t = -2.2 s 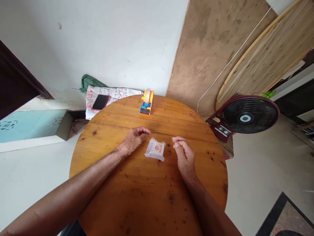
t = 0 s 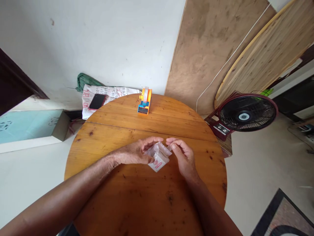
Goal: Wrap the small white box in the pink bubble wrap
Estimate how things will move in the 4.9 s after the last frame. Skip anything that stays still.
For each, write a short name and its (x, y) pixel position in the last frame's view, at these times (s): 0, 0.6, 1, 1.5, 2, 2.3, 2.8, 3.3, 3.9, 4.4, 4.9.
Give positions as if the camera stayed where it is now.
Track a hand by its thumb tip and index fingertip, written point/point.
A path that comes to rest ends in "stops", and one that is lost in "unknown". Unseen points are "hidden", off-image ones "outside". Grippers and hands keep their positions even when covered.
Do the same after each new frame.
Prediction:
pink bubble wrap sheet: (158, 157) (163, 161) (158, 167) (154, 163) (151, 163) (154, 157) (158, 150) (158, 150) (156, 147) (157, 144) (154, 147)
small white box with red logo: (157, 163) (161, 169) (153, 179) (151, 178) (151, 173) (150, 171) (152, 162) (152, 161) (155, 163) (156, 156) (156, 156)
left hand: (155, 163)/(164, 142) (156, 168)/(170, 145) (158, 161)/(169, 145) (159, 148)/(154, 151) (162, 153)/(158, 154) (160, 145)/(158, 145) (151, 132)/(149, 135) (150, 135)/(144, 135) (147, 132)/(142, 132) (145, 129)/(142, 124) (150, 140)/(151, 135)
right hand: (174, 144)/(170, 147) (181, 139)/(180, 144) (185, 137)/(184, 142) (184, 139)/(181, 141) (154, 160)/(156, 150) (166, 148)/(164, 153) (173, 142)/(174, 147) (169, 145)/(167, 144) (175, 140)/(174, 141) (182, 136)/(181, 136) (171, 160)/(165, 149)

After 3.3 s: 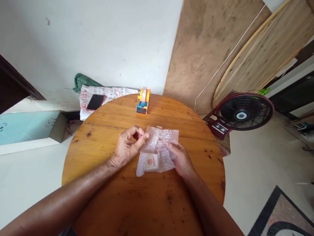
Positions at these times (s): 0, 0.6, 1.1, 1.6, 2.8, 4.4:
pink bubble wrap sheet: (157, 150) (155, 147) (156, 143) (153, 146) (147, 155) (152, 160)
small white box with red logo: (152, 161) (154, 163) (155, 156) stops
left hand: (149, 135)/(143, 135) (146, 132)/(141, 131) (144, 129)/(141, 124) (149, 139)/(150, 135) (149, 175)/(146, 187) unknown
right hand: (168, 144)/(166, 143) (174, 140)/(173, 140) (181, 136)/(180, 136) (170, 160)/(164, 149) (174, 147)/(168, 159) (174, 147)/(172, 147)

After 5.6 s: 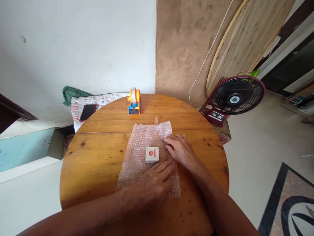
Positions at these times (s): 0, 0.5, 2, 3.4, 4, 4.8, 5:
pink bubble wrap sheet: (149, 159) (146, 158) (146, 158) (148, 153) (148, 155) stops
small white box with red logo: (152, 155) (152, 155) (198, 154) stops
left hand: (168, 185)/(172, 182) (168, 185)/(182, 173) (170, 185)/(178, 173) (156, 165)/(160, 148) (155, 172)/(160, 151) (152, 171)/(155, 148) (152, 171)/(154, 148)
right hand: (167, 145)/(163, 144) (157, 157)/(153, 146) (157, 152)/(151, 144) (166, 147)/(164, 140) (166, 147)/(165, 140) (167, 146)/(168, 139) (167, 146)/(170, 138)

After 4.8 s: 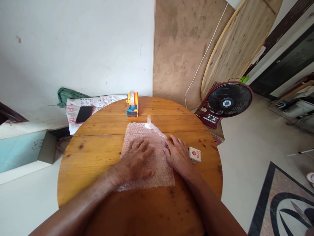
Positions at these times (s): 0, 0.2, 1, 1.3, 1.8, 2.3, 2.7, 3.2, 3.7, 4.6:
pink bubble wrap sheet: (147, 157) (146, 157) (146, 161) (144, 162) (144, 163) (143, 161) (144, 161) (140, 160) stops
small white box with red logo: (195, 155) (195, 155) (195, 155) (195, 155) (193, 156) (134, 154) (157, 141) (148, 152) (144, 153) (144, 154)
left hand: (152, 172)/(154, 150) (151, 172)/(153, 149) (154, 175)/(163, 154) (151, 176)/(164, 157) (153, 178)/(164, 159) (154, 176)/(157, 163) (143, 163)/(153, 158) (135, 148)/(139, 150) stops
right hand: (166, 148)/(166, 141) (165, 148)/(168, 140) (166, 148)/(167, 140) (166, 149)/(166, 138) (191, 162)/(190, 151) (132, 157)/(133, 154) (155, 142)/(153, 140) (149, 161)/(146, 146) (148, 161)/(145, 150) (147, 163)/(144, 150)

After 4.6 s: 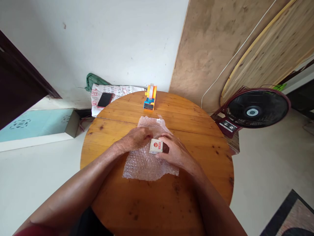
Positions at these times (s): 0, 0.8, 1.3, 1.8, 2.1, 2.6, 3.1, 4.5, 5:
pink bubble wrap sheet: (151, 151) (149, 150) (155, 150) (154, 144) (158, 139) (157, 137) (158, 141) (157, 143) (155, 143)
left hand: (148, 138)/(151, 141) (149, 137)/(151, 141) (150, 176)/(155, 164) (148, 169)/(153, 170) (152, 148)/(152, 151) (157, 144)/(155, 145) (157, 147)/(155, 150) (159, 146)/(155, 151) (158, 145)/(155, 145)
right hand: (157, 156)/(156, 142) (162, 159)/(157, 140) (166, 154)/(158, 142) (162, 155)/(159, 140) (167, 143)/(159, 140) (165, 143)/(163, 144) (166, 147)/(165, 149) (165, 147)/(161, 146) (157, 151)/(157, 151)

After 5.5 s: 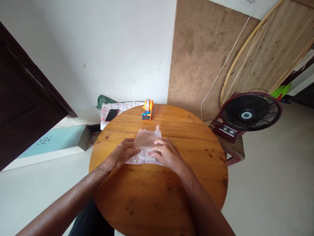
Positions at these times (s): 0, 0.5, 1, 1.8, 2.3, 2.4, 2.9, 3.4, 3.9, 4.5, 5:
pink bubble wrap sheet: (146, 148) (147, 149) (148, 147) (153, 146) (153, 146) (153, 146) (153, 145) (156, 147) (155, 146) (153, 145) (149, 143)
left hand: (142, 150)/(137, 151) (142, 152)/(136, 155) (143, 152)/(143, 143) (152, 153)/(148, 150) (148, 155)/(145, 158) (148, 158)/(148, 160) (146, 162)/(152, 163) (147, 162)/(151, 163) (146, 163)/(150, 164) stops
right hand: (151, 153)/(151, 154) (150, 154)/(152, 155) (150, 154)/(152, 156) (152, 154)/(152, 155) (152, 155)/(152, 157) (153, 155)/(152, 157) (156, 155)/(155, 154) (163, 149)/(164, 148) (162, 153)/(164, 154) (158, 150)/(161, 151) (153, 147)/(153, 138)

